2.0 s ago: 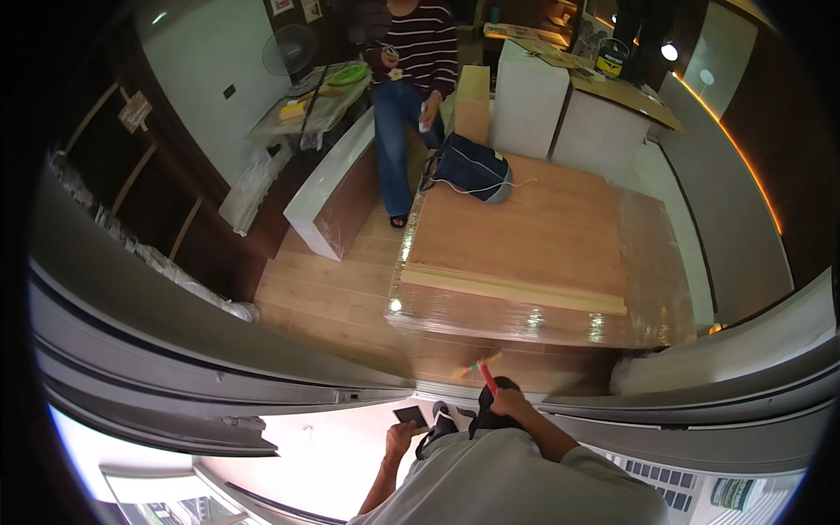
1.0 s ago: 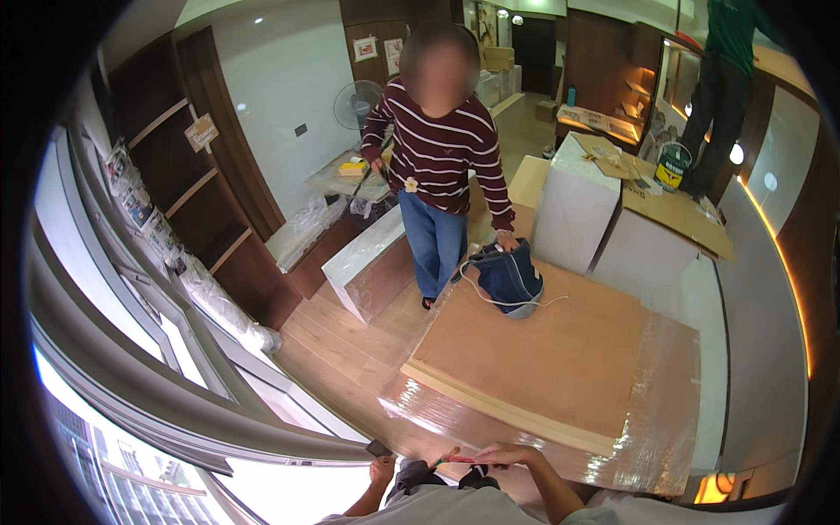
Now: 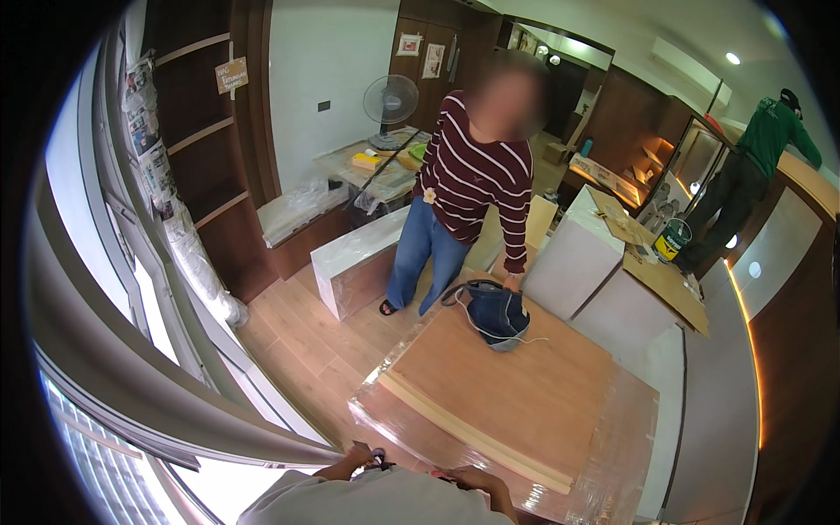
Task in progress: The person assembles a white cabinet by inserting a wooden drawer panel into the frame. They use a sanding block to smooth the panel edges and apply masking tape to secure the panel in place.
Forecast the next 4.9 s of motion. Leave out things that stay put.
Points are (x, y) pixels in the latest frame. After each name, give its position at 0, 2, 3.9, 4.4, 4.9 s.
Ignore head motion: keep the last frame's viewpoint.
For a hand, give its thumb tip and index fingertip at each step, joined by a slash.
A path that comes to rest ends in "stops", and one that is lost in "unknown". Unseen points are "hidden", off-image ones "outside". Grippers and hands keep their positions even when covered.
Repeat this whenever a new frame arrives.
straw broom with red handle: (440, 474) (520, 436) (503, 389) (432, 364) (440, 362)
metal putty scraper: hidden (338, 457) (301, 359) (304, 331) (312, 306)
left hand: (375, 460)/(371, 462) (351, 472)/(351, 469) (304, 363)/(303, 370) (311, 333)/(308, 341) (312, 310)/(309, 318)
right hand: (442, 471)/(449, 485) (674, 485)/(649, 473) (533, 398)/(530, 403) (467, 369)/(468, 375) (462, 349)/(456, 359)

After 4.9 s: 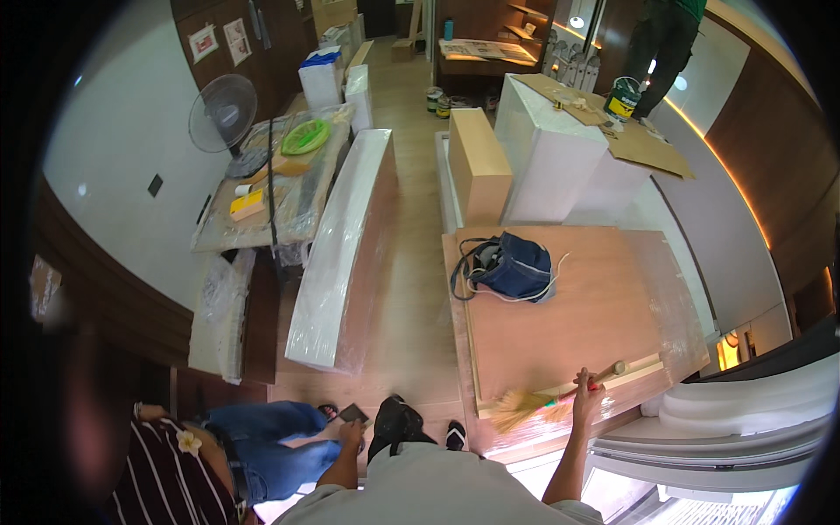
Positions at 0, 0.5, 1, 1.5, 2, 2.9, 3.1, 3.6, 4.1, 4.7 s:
straw broom with red handle: (572, 394) (544, 364) (481, 346) (456, 252) (488, 188) (456, 154) (454, 145) (447, 134) (438, 132) (443, 99)
metal putty scraper: (353, 415) (338, 366) (342, 331) (353, 267) (360, 228) (374, 156) (377, 143) (398, 120) (402, 103) (406, 101)
left hand: (359, 420)/(362, 426) (343, 368)/(347, 376) (347, 333)/(350, 341) (360, 271)/(362, 277) (366, 227)/(370, 234) (377, 154)/(380, 161) (378, 141)/(380, 148) (401, 120)/(400, 126) (404, 103)/(404, 108) (407, 101)/(406, 105)
right hand: (586, 370)/(579, 377) (539, 352)/(548, 350) (466, 346)/(476, 343) (449, 262)/(457, 271) (476, 182)/(485, 188) (448, 152)/(472, 150) (442, 139)/(465, 138) (438, 129)/(463, 132) (438, 129)/(460, 133) (445, 101)/(461, 97)

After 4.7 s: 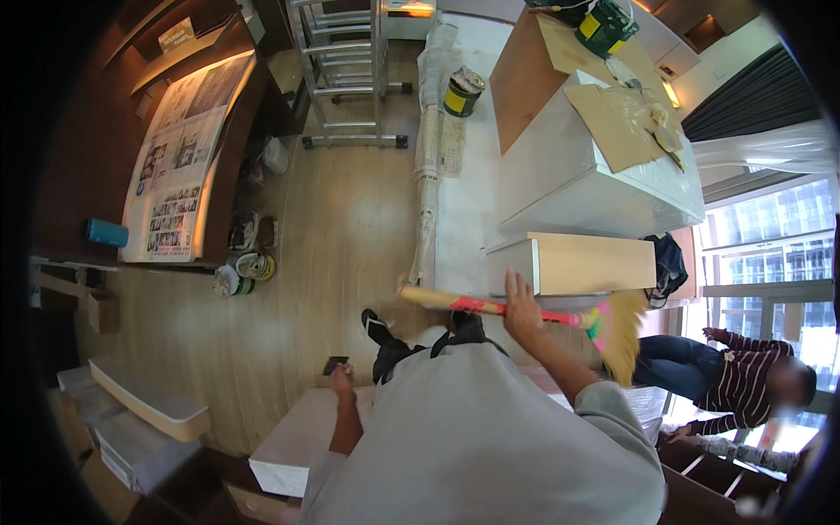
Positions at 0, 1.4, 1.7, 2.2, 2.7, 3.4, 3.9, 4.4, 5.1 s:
straw broom with red handle: (541, 315) (371, 227) (344, 168) (348, 142) (377, 189) (403, 178) (369, 174) (400, 154) (479, 199)
metal putty scraper: (336, 365) (287, 358) (277, 329) (260, 309) (254, 282) (264, 298) (260, 306) (245, 287) (267, 246)
left hand: (339, 363)/(348, 366) (289, 353)/(299, 356) (277, 321)/(288, 326) (270, 303)/(272, 309) (259, 283)/(267, 288) (268, 296)/(276, 301) (264, 302)/(270, 308) (247, 280)/(254, 288) (266, 249)/(268, 263)
right hand: (510, 306)/(512, 271) (373, 215)/(394, 182) (369, 148)/(395, 112) (363, 109)/(383, 111) (386, 156)/(386, 160) (411, 153)/(422, 159) (391, 163)/(376, 166) (395, 210)/(391, 199) (466, 258)/(470, 264)

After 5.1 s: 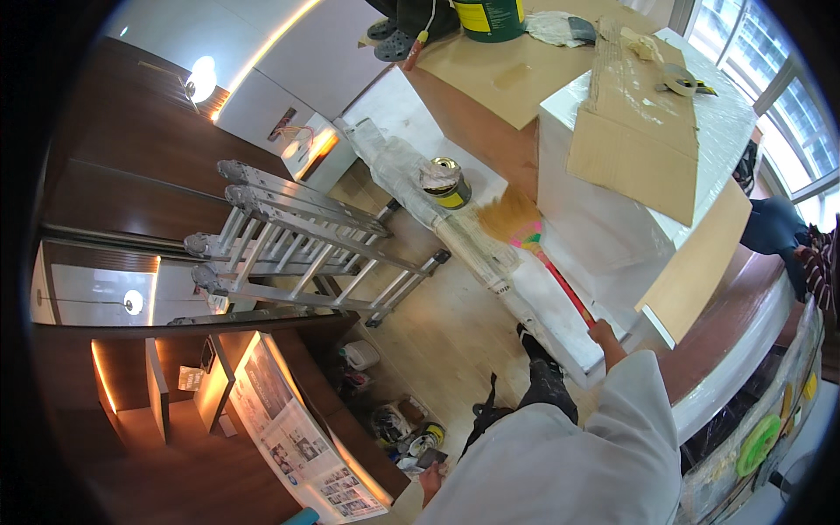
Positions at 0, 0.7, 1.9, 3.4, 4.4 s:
metal putty scraper: (432, 458) (395, 462) (444, 389) (549, 350) (553, 302)
left hand: (435, 462)/(444, 467) (403, 461)/(406, 468) (443, 408)/(444, 405) (540, 355)/(536, 349) (524, 344)/(519, 347)
right hand: (587, 329)/(593, 328) (585, 330)/(588, 326) (548, 440)/(551, 440) (585, 464)/(582, 464) (577, 438)/(573, 438)

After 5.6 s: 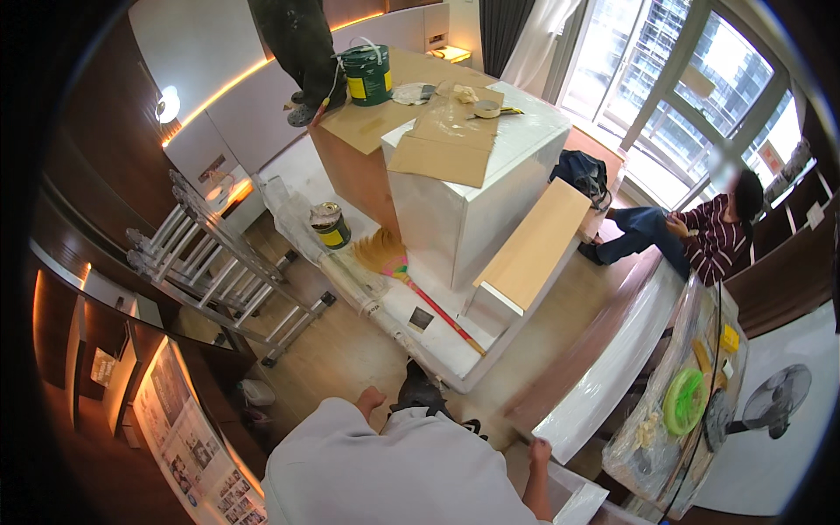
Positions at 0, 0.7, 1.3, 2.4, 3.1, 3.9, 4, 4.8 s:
metal putty scraper: (420, 318) (420, 318) (423, 318) (364, 128) (371, 127) (378, 126) stops
gray sandpaper piece: (428, 92) (428, 92) (428, 92) (428, 92) (427, 92) (381, 88) (362, 119) (477, 285)
left hand: (387, 396)/(379, 398) (418, 340)/(408, 336) (417, 331)/(412, 324) (350, 134)/(351, 134) (418, 109)/(421, 105) (362, 88)/(360, 89) (347, 113)/(346, 111) (476, 267)/(466, 271)
right hand: (533, 437)/(534, 437) (500, 272)/(509, 265) (508, 290)/(517, 287) (491, 264)/(495, 264) (482, 267)/(487, 266) (482, 261)/(488, 259) (482, 260)/(488, 259) (476, 287)/(470, 295)

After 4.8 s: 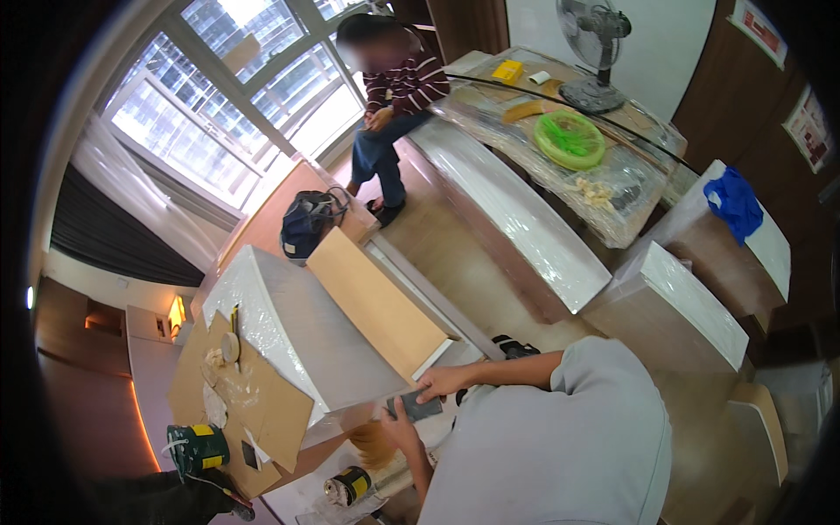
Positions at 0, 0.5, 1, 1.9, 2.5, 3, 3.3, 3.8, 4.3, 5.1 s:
gray sandpaper piece: (415, 406) (411, 378) (413, 400) (419, 404) (420, 423) (446, 432) (474, 396) (586, 286) (548, 307) (507, 263)
left hand: (396, 398)/(399, 405) (388, 383)/(398, 379) (417, 401)/(419, 400) (404, 402)/(412, 398) (398, 422)/(406, 420) (443, 427)/(453, 421) (472, 406)/(482, 399) (546, 351)/(552, 350) (542, 348)/(523, 348) (463, 320)/(430, 314)
right hand: (417, 404)/(424, 405) (417, 366)/(427, 377) (433, 401)/(413, 388) (422, 390)/(423, 401) (434, 400)/(436, 399) (447, 419)/(442, 410) (467, 405)/(454, 380) (576, 293)/(577, 301) (537, 313)/(542, 318) (504, 270)/(511, 271)

